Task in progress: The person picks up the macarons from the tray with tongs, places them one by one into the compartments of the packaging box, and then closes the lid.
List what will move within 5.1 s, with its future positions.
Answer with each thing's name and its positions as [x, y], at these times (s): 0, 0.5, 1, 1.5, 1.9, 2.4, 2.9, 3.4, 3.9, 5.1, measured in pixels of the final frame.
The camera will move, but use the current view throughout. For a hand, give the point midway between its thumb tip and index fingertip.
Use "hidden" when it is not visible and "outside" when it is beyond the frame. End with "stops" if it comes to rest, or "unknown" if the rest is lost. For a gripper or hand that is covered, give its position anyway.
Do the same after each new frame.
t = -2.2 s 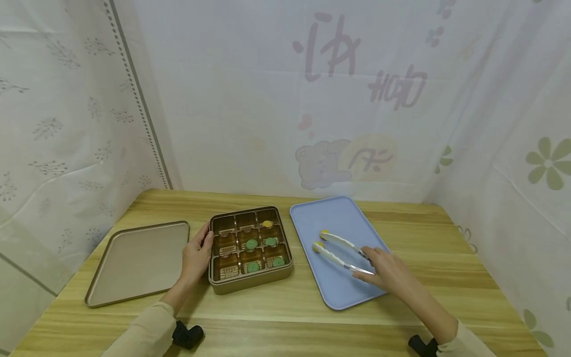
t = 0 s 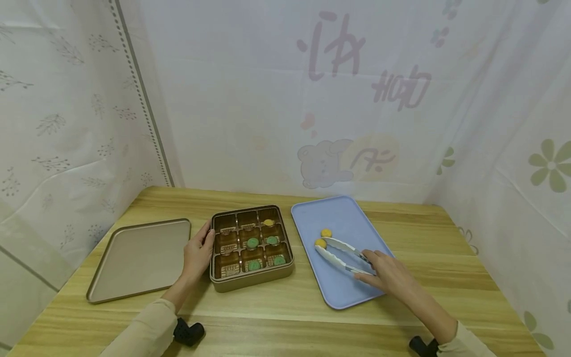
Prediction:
white and steel tongs: [360, 264] [353, 248] [313, 229] [291, 225] [283, 225] [281, 227] [282, 227] [315, 231] [356, 250] [363, 256]
yellow macaron: [320, 243] [313, 229] [276, 213] [254, 213] [249, 215] [247, 217] [248, 222] [248, 227] stops
right hand: [353, 268] [345, 254] [307, 236] [282, 231] [274, 229] [273, 229] [274, 231] [309, 240] [348, 254] [357, 260]

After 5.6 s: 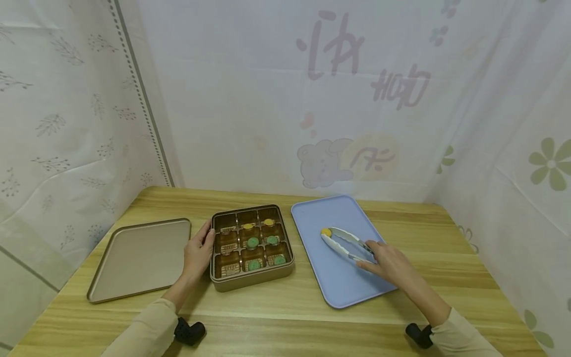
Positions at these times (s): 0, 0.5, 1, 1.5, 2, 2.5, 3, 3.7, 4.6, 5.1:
white and steel tongs: [363, 255] [363, 255] [364, 254] [365, 251] [344, 232] [298, 223] [268, 225] [254, 227] [287, 223] [383, 235]
yellow macaron: [326, 232] [326, 232] [327, 232] [327, 227] [305, 212] [259, 207] [231, 216] [222, 221] [228, 230] [228, 230]
right hand: [356, 258] [356, 258] [356, 257] [357, 255] [337, 240] [292, 229] [262, 232] [250, 235] [283, 230] [371, 234]

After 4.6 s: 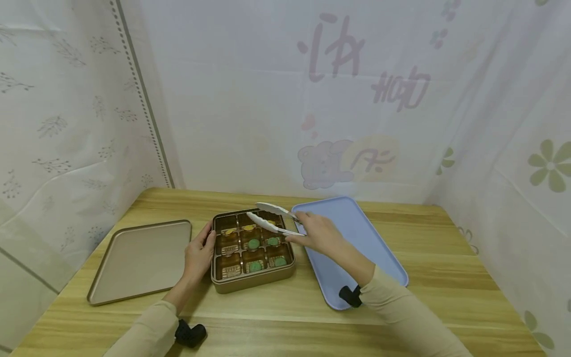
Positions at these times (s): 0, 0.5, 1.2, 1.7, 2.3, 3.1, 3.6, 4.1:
white and steel tongs: [289, 225] [384, 236] [430, 255] [432, 258] [431, 261] [436, 265] stops
left hand: [204, 227] [203, 227] [204, 227] [204, 227] [204, 226] [203, 227] [193, 229] [113, 245]
right hand: [284, 231] [372, 235] [421, 262] [424, 264] [428, 259] [425, 256] [322, 262] [196, 307]

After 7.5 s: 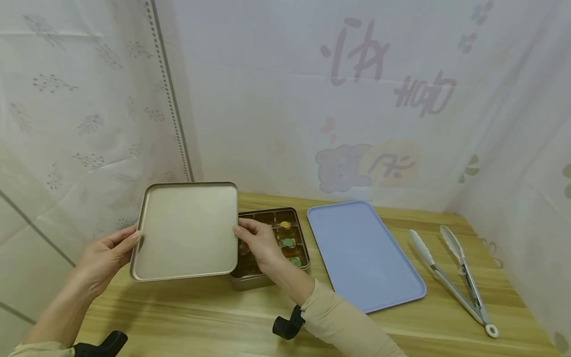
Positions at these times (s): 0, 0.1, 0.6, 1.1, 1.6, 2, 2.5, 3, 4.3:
square gold tin lid: [187, 231] [197, 225] [230, 206] [249, 221] [263, 228] [265, 231] [266, 235] stops
left hand: [138, 228] [141, 227] [178, 214] [200, 215] [213, 222] [219, 232] [220, 237] stops
right hand: [224, 225] [235, 221] [271, 208] [288, 211] [295, 216] [292, 220] [290, 223] stops

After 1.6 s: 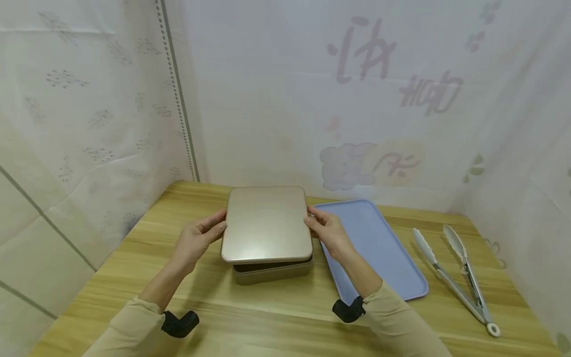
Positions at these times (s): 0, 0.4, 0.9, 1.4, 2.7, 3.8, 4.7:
left hand: [219, 218] [224, 227] [225, 232] stops
right hand: [299, 212] [296, 216] [294, 220] stops

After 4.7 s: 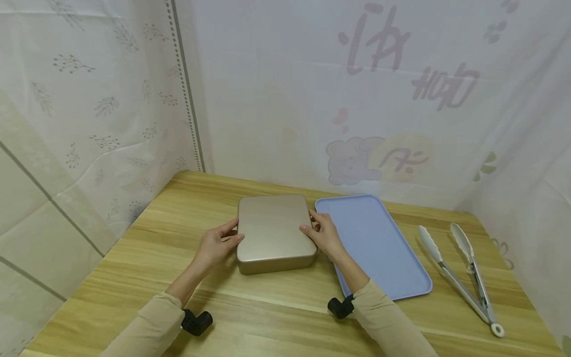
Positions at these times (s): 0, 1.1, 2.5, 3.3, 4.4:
left hand: [232, 228] [229, 216] [232, 207] [233, 208] unknown
right hand: [298, 218] [298, 211] [296, 199] [296, 201] unknown

